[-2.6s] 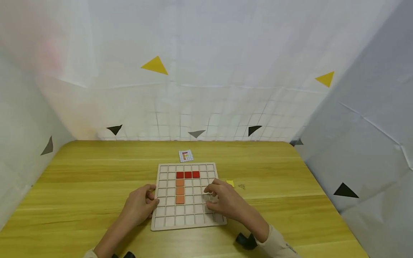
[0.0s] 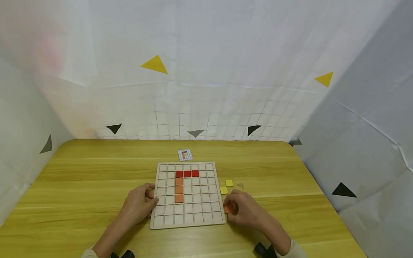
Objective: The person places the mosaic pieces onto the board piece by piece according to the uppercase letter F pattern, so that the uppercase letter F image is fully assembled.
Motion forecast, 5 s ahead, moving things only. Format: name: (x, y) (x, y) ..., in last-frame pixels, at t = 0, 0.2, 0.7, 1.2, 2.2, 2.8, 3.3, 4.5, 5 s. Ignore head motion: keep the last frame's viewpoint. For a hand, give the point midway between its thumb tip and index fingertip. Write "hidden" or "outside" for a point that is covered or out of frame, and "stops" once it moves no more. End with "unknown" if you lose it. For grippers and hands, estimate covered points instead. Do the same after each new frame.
orange square mosaic tile: (228, 209) (230, 207) (226, 204) (218, 204) (203, 207) (196, 207) (191, 206) (179, 209) (178, 209)
right hand: (232, 210) (232, 209) (228, 206) (220, 206) (206, 209) (199, 209) (194, 209) (182, 211) (181, 210)

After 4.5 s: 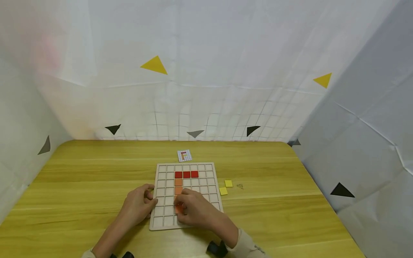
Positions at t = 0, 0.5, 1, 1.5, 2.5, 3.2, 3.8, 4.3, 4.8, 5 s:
right hand: (181, 211) (181, 211) (181, 212) (183, 211) (204, 202) (218, 197) (226, 194) stops

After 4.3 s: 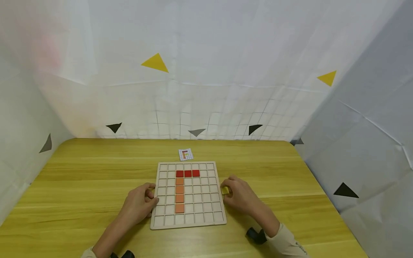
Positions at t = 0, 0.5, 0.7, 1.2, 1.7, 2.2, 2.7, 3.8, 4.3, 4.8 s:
yellow square mosaic tile: (225, 190) (225, 191) (225, 190) (219, 188) (214, 188) (209, 189) (204, 189) (194, 189) (190, 189) (189, 189)
right hand: (228, 193) (229, 193) (228, 192) (222, 191) (217, 191) (212, 191) (207, 191) (197, 191) (194, 190) (192, 191)

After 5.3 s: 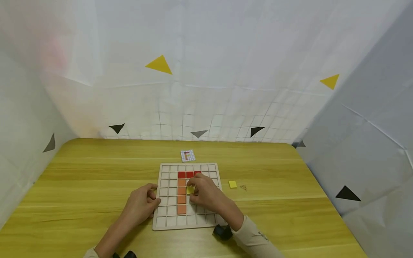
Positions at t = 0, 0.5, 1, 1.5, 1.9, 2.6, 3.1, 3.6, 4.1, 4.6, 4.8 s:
yellow square mosaic tile: (233, 184) (233, 184) (233, 184) hidden hidden (233, 184) (233, 185) (231, 185) (225, 184) (217, 184) (214, 185)
right hand: (194, 191) (201, 192) (213, 192) (220, 191) (228, 189) (235, 185) (235, 186) (233, 187) (227, 185) (219, 186) (216, 187)

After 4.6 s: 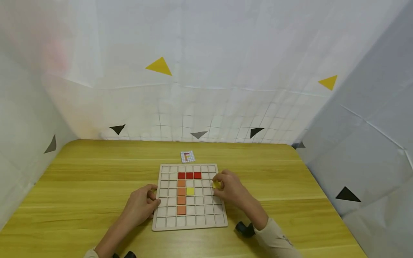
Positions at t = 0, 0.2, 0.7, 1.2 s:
yellow square mosaic tile: (217, 185) (213, 185) (208, 186) hidden
right hand: (218, 187) (216, 187) (210, 188) unknown

